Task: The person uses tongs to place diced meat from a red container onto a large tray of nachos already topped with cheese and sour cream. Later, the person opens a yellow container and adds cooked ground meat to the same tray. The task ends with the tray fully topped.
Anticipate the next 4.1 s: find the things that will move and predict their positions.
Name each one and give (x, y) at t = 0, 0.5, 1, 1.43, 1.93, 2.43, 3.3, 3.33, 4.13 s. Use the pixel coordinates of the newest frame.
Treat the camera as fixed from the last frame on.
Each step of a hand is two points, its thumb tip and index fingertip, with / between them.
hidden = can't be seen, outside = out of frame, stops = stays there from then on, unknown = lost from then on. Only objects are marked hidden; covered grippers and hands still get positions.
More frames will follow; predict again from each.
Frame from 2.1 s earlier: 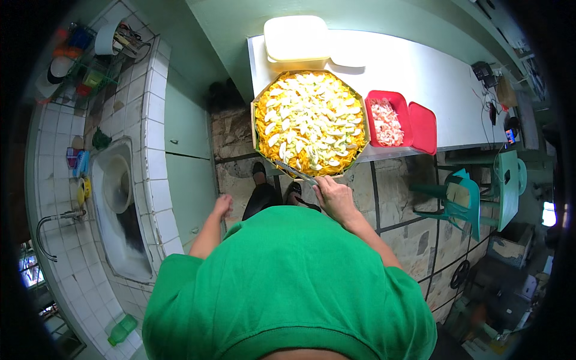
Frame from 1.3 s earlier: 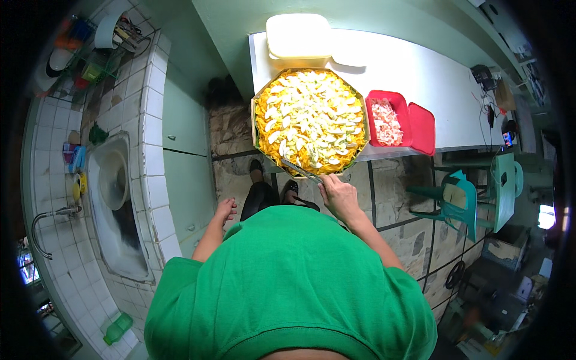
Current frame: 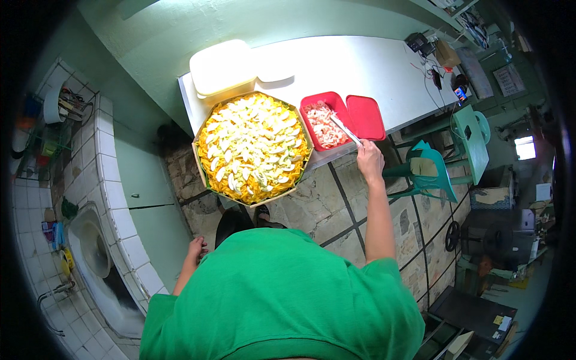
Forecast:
metal tongs: (347, 130) (340, 129) (300, 122) (327, 110) (337, 131) (282, 120) (347, 133) (348, 134) (343, 139)
left hand: (202, 236)/(203, 236) (201, 239)/(202, 238) (202, 233)/(204, 233) (202, 238)/(203, 238) (202, 231)/(204, 232) (195, 233)/(197, 235) (194, 221)/(197, 222) stops
right hand: (361, 144)/(361, 142) (353, 139)/(356, 138) (316, 133)/(315, 131) (342, 127)/(342, 124) (351, 142)/(353, 139) (302, 135)/(303, 129) (359, 145)/(361, 145) (359, 146)/(361, 146) (352, 148)/(356, 147)

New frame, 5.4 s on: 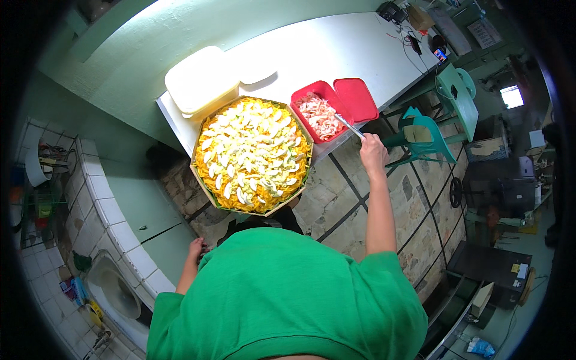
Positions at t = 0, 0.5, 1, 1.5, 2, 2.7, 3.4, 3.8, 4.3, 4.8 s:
metal tongs: (350, 127) (351, 125) (349, 123) (237, 146) (335, 97) (351, 118) (243, 175) (351, 119) (355, 124) (272, 194)
right hand: (364, 137)/(366, 137) (366, 134)/(367, 134) (364, 135)/(365, 133) (259, 152)/(258, 146) (350, 120)/(350, 117) (367, 129)/(367, 129) (266, 175)/(266, 171) (366, 128)/(366, 127) (370, 125)/(374, 126) (299, 193)/(299, 191)

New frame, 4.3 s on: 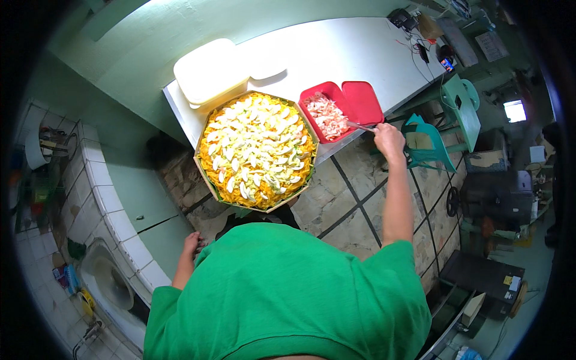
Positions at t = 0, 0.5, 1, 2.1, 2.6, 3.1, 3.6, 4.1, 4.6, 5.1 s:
metal tongs: (361, 127) (276, 190) (353, 122) (319, 178) (314, 190) (356, 129) (345, 146) (326, 174) (320, 144) (314, 140)
right hand: (376, 129)/(379, 130) (303, 191)/(302, 189) (370, 139)/(371, 137) (341, 190)/(342, 182) (339, 199)/(340, 191) (371, 133)/(374, 134) (370, 157)/(368, 154) (347, 184)/(347, 177) (339, 154)/(339, 151) (332, 153)/(334, 148)

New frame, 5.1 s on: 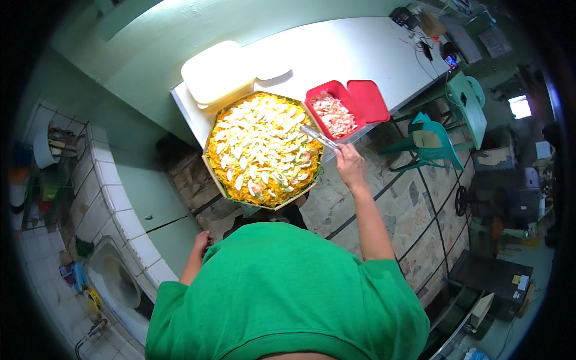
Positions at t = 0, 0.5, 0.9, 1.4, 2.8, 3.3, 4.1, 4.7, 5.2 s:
metal tongs: (320, 138) (358, 125) (358, 122) (297, 127) (304, 120) (305, 110) (347, 103) (272, 149) (324, 113)
right hand: (339, 150)/(340, 146) (372, 132)/(375, 130) (377, 128)/(376, 126) (320, 132)/(320, 132) (328, 130)/(326, 129) (326, 122)/(325, 121) (363, 111)/(363, 113) (292, 146)/(301, 153) (337, 125)/(339, 123)

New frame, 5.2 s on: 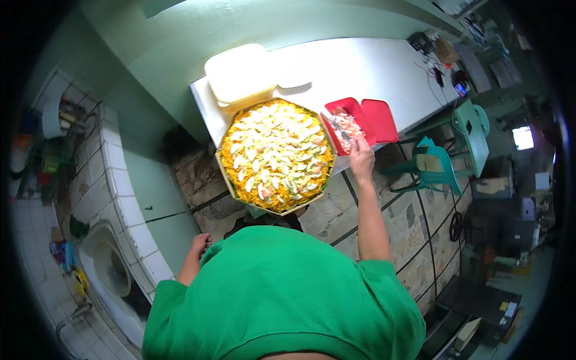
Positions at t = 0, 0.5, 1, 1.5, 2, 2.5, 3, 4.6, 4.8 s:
metal tongs: (338, 128) (353, 119) (314, 157) (305, 160) (368, 140) (357, 142) (320, 175) (330, 170) (332, 168)
right hand: (350, 141)/(351, 139) (367, 129)/(370, 131) (343, 163)/(341, 161) (333, 169)/(331, 167) (383, 147)/(384, 143) (373, 148)/(375, 149) (344, 186)/(343, 180) (349, 179)/(349, 170) (353, 180)/(353, 172)

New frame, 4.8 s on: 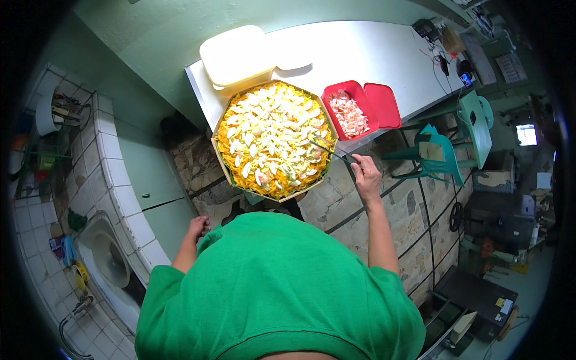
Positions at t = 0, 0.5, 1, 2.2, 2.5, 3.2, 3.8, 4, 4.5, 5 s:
metal tongs: (333, 150) (337, 134) (367, 121) (372, 118) (369, 127) (361, 121) (303, 139) (297, 139) (366, 122) (353, 118)
right hand: (354, 163)/(354, 156) (360, 148)/(361, 143) (381, 129)/(382, 130) (386, 131)/(387, 132) (382, 136)/(384, 137) (380, 137)/(379, 136) (328, 143)/(329, 142) (318, 144)/(320, 144) (380, 131)/(382, 131) (370, 129)/(371, 126)

